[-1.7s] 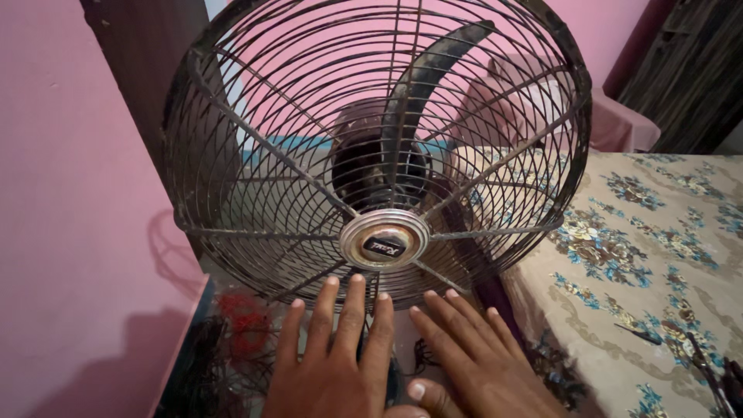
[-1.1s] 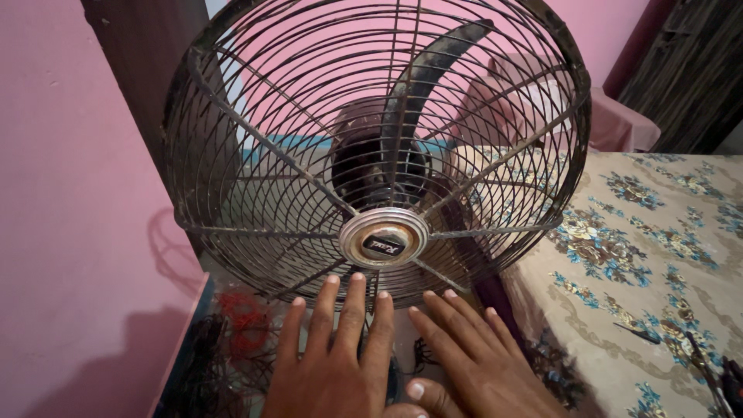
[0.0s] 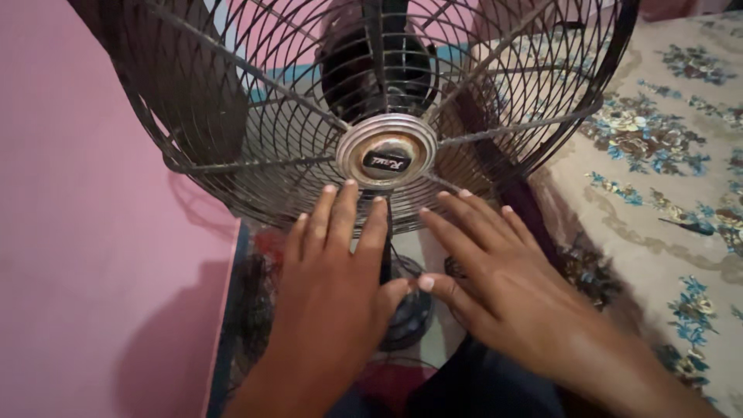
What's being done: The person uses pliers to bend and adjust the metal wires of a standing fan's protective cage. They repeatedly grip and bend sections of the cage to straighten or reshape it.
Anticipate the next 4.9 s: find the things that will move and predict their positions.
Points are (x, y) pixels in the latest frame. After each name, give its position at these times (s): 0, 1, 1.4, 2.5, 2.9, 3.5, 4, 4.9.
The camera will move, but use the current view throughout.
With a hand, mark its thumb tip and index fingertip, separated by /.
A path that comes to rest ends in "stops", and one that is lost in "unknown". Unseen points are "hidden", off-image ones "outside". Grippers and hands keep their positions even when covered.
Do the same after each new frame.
black standing fan with wire cage: (381, 81) (381, 81) (381, 81) (403, 50) (424, 50) (420, 49) (411, 51) (405, 45)
left hand: (407, 284)/(377, 199) (405, 222)/(377, 152) (438, 137)/(403, 36) (263, 10)/outside (336, 11)/outside (305, 126)/(251, 90) (342, 152)/(259, 115) (307, 144)/(247, 100)
right hand: (428, 281)/(431, 211) (456, 240)/(469, 173) (506, 156)/(567, 62) outside outside (439, 53)/outside (457, 33)/outside (454, 69)/(487, 1)

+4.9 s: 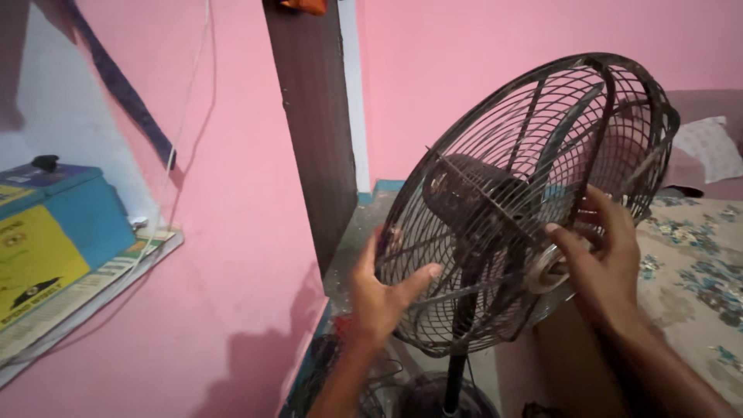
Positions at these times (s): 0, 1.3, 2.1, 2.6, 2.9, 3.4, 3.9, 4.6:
black standing fan with wire cage: (517, 215) (557, 224) (530, 212) (532, 277) stops
left hand: (437, 268)/(397, 228) (633, 377)/(576, 301) (630, 316)/(614, 269) (669, 310)/(593, 224) (721, 330)/(693, 262) outside outside outside
right hand: (552, 231)/(582, 189) (700, 230)/(649, 203) (637, 330)/(657, 270) (632, 338)/(650, 278) (688, 365)/(709, 295) outside outside outside

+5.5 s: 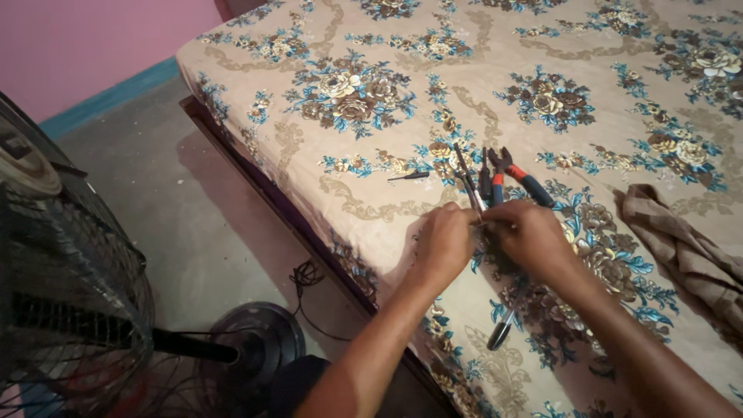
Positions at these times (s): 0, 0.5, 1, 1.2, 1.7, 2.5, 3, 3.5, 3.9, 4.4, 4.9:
long green-handled screwdriver: (474, 200) (474, 200) (474, 200) (474, 200) (493, 205) (401, 183) (406, 184) (416, 187) stops
black-handled screwdriver: (484, 180) (484, 180) (484, 180) (484, 180) hidden hidden (469, 180) (477, 180) (531, 164) (466, 218) (466, 218)
tiny dark blue screwdriver: (411, 176) (419, 173) (429, 183) stops
left hand: (464, 231)/(479, 217) (422, 194)/(425, 175) (443, 207)/(448, 196) (470, 234)/(470, 207) (435, 214)/(456, 203) (408, 195)/(407, 193) (406, 205)/(406, 189) (431, 224)/(422, 198) (432, 226)/(428, 212) (451, 231)/(467, 213) (484, 243)/(482, 223)
right hand: (498, 225)/(487, 215) (490, 244)/(470, 233) (493, 214)/(481, 202) (476, 184)/(473, 174) (476, 168)/(484, 165) (481, 191)/(476, 177) (483, 194)/(483, 178) (493, 180)/(482, 180) (530, 154)/(517, 163) (494, 191)/(494, 180) (531, 190)/(539, 187)

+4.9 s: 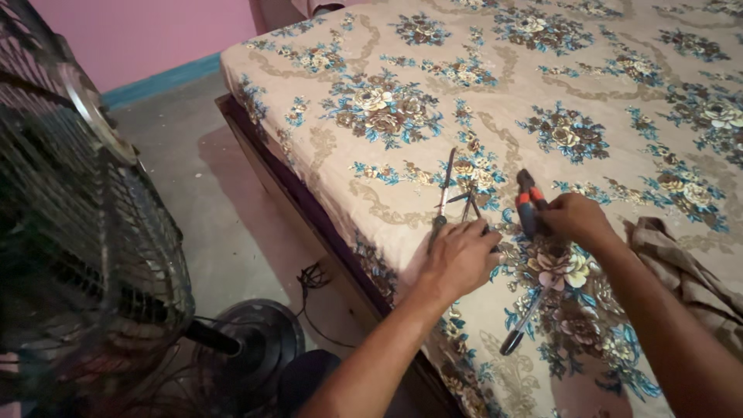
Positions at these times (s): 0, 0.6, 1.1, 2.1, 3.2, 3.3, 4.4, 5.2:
black standing fan with wire cage: (72, 203) (72, 203) (72, 203) outside (5, 122) (6, 124) outside outside
pliers with orange and blue handles: (529, 196) (462, 208) hidden hidden hidden hidden hidden outside
left hand: (499, 257)/(498, 239) (481, 213)/(468, 201) (321, 352)/(311, 327) outside outside outside outside outside
right hand: (543, 215)/(550, 213) (491, 230)/(498, 207) (369, 311)/(359, 257) outside outside outside outside outside

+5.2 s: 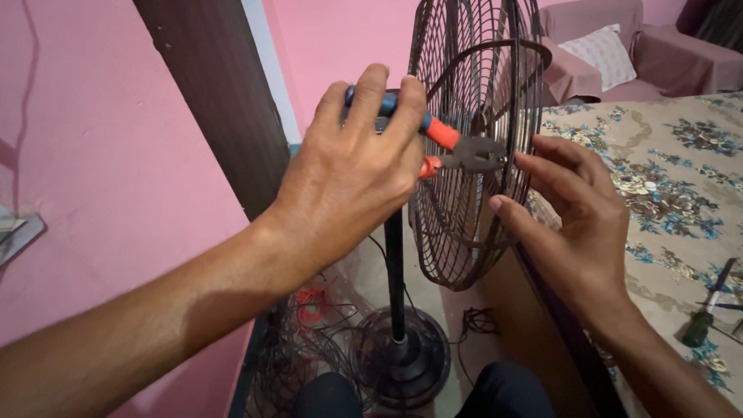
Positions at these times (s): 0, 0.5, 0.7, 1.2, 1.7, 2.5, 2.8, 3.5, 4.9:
pliers with orange and blue handles: (443, 149) (438, 155) (438, 155) (426, 141) (423, 154) (436, 134) (502, 126) (518, 132) (516, 132)
left hand: (394, 146)/(382, 135) (383, 183)/(374, 162) (424, 197)/(382, 177) (422, 191)/(401, 169) (422, 193)/(403, 181) (445, 172)/(434, 157) (490, 172)/(481, 144) (477, 180)/(488, 141) (477, 179)/(491, 140)
right hand: (499, 201)/(515, 156) (496, 201)/(515, 156) (494, 200)/(513, 155) (493, 186)/(516, 154) (499, 166)/(506, 156) (500, 176)/(506, 136) (517, 182)/(521, 140) (519, 174)/(525, 152) (519, 173)/(525, 149)

